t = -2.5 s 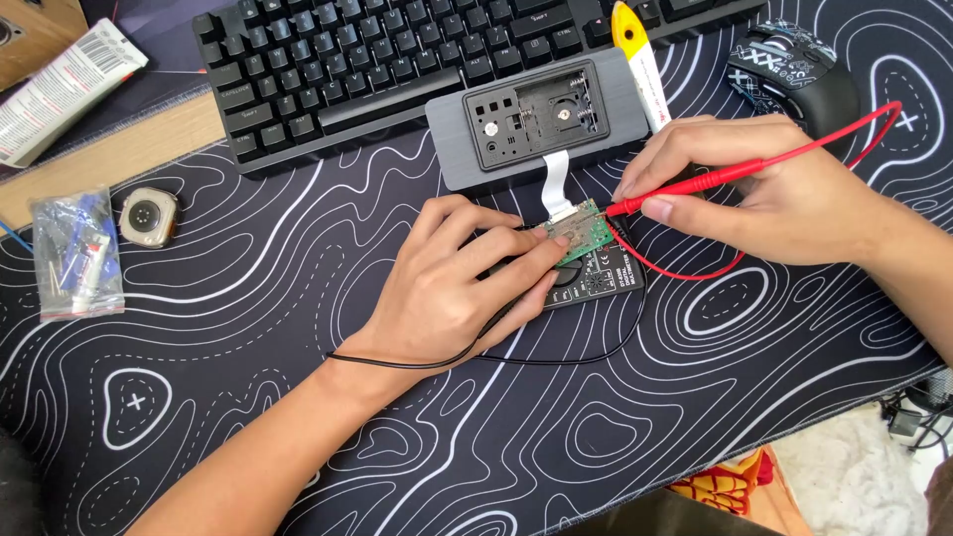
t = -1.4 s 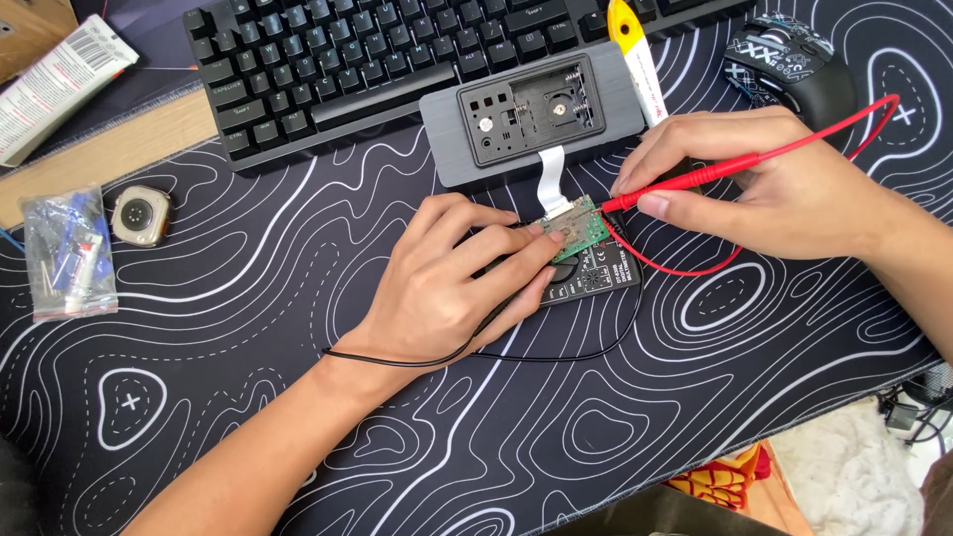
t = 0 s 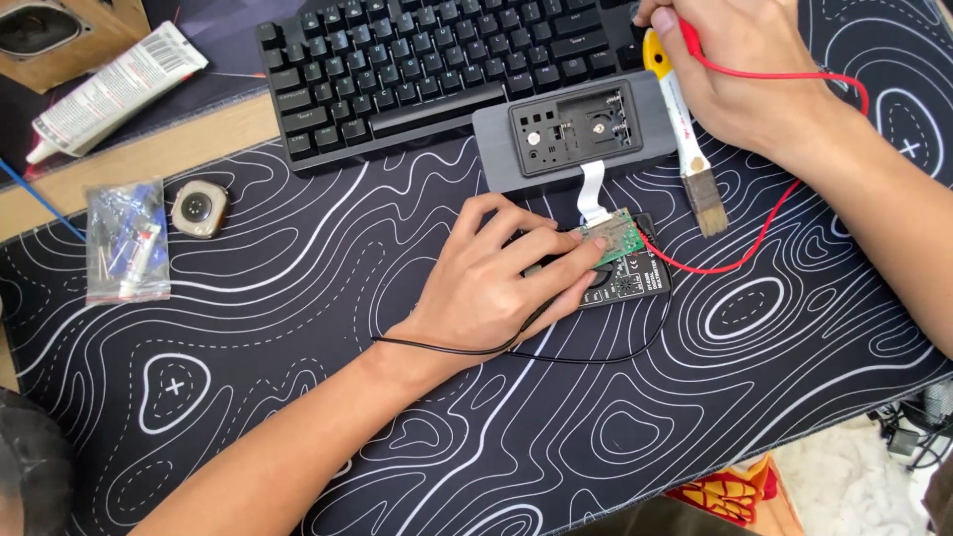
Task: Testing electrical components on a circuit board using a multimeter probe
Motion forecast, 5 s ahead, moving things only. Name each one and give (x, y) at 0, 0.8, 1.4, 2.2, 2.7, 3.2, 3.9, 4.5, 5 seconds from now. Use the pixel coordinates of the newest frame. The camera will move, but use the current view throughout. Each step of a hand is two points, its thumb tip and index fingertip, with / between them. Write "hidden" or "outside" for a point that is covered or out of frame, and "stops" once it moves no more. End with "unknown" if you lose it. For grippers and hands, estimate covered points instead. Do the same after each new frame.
red multimeter probe: (688, 33) (681, 52) (709, 168) (686, 182) stops
left hand: (594, 268)/(600, 248) (593, 266)/(602, 243) (585, 265)/(600, 240) (592, 281)/(601, 252) (597, 290)/(603, 256) (584, 279)/(593, 249) (596, 284)/(598, 253) (590, 283)/(594, 253) (607, 303)/(600, 253)
right hand: (670, 7)/(650, 17) (669, 21)/(649, 24) (669, 166)/(651, 173) (646, 194)/(643, 203) stops

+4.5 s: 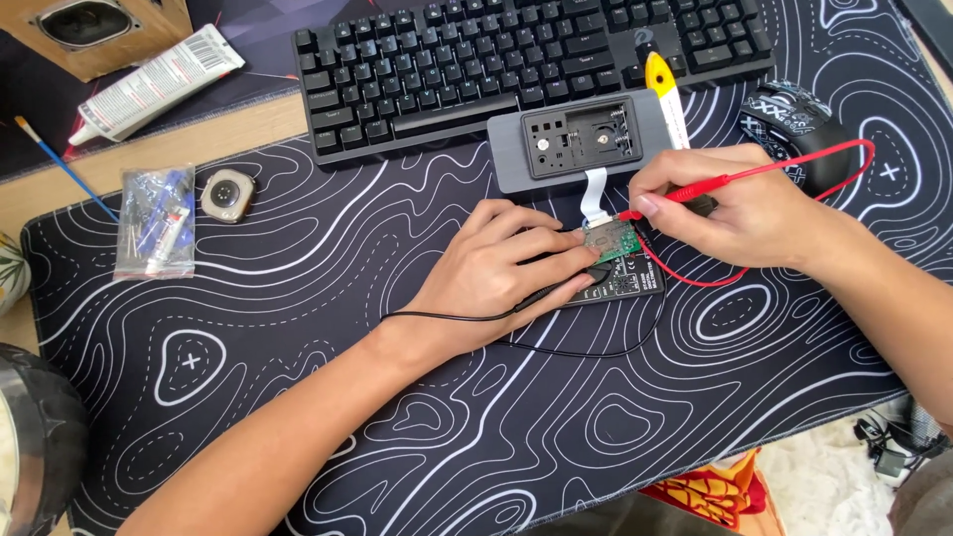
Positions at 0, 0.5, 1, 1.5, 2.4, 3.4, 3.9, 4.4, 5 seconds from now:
red multimeter probe: (681, 195) (677, 196) (682, 216) (666, 230) (675, 225) (678, 73) (679, 75) (683, 71) (711, 77)
left hand: (590, 280)/(594, 253) (605, 300)/(600, 252) (602, 294)/(598, 250) (603, 294)/(600, 249) (596, 284)/(595, 247) stops
right hand: (640, 202)/(640, 207) (639, 202)/(638, 205) (641, 226)/(633, 211) (623, 276)/(604, 224) (644, 254)/(612, 204) (651, 62)/(649, 51) (649, 60)/(650, 52) (651, 60)/(655, 51) (675, 78)/(678, 64)

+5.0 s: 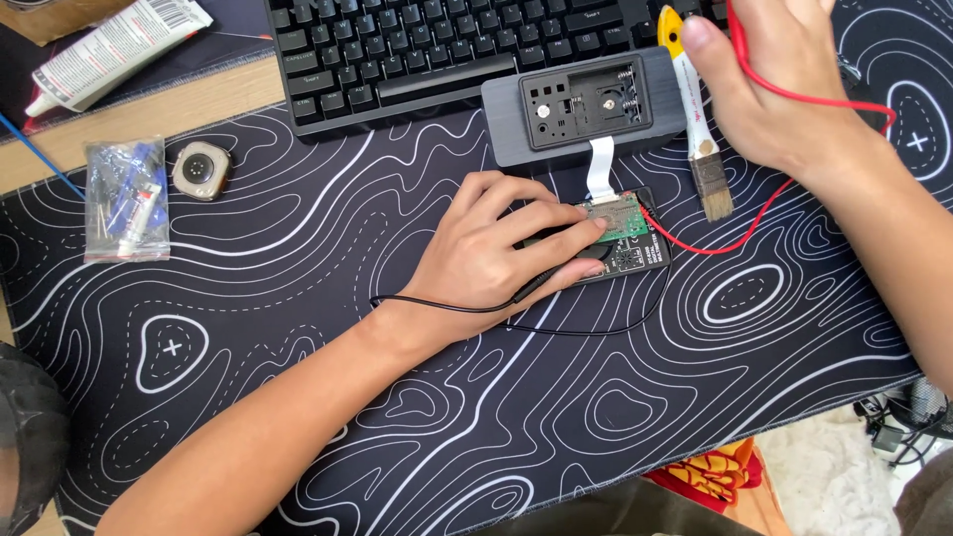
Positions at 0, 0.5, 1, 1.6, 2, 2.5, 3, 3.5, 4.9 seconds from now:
red multimeter probe: (737, 30) (703, 179) (696, 187) (693, 208) (684, 208) (697, 192) (698, 193) (694, 193) (691, 188)
black multimeter probe: (539, 280) (539, 278) (542, 262) (541, 263) (538, 257) (530, 256) (532, 257) (525, 254) (536, 246)
left hand: (601, 263)/(601, 227) (600, 262)/(600, 224) (579, 254)/(597, 225) (579, 253)/(597, 226) (577, 248)/(594, 223) (573, 239)/(587, 221) (577, 242)/(590, 223) (570, 238)/(583, 220) (576, 237)/(593, 222)
right hand: (697, 30)/(700, 15) (661, 192)/(652, 193) (655, 196)/(648, 203) (648, 216)/(642, 221) (641, 215)/(638, 216) (646, 200)/(644, 204) (652, 193)/(654, 201) (649, 196)/(646, 201) (653, 191)/(646, 196)

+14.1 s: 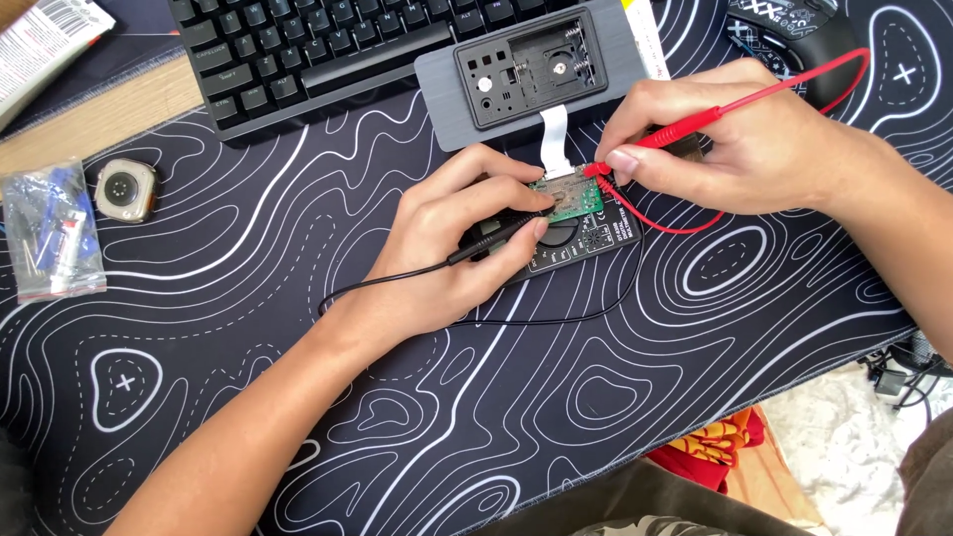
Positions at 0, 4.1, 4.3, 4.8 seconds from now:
red multimeter probe: (654, 140) (826, 20) (738, 117) (677, 178)
right hand: (615, 160)/(607, 157) (766, 11)/outside (693, 131)/(692, 93) (636, 203)/(621, 174)

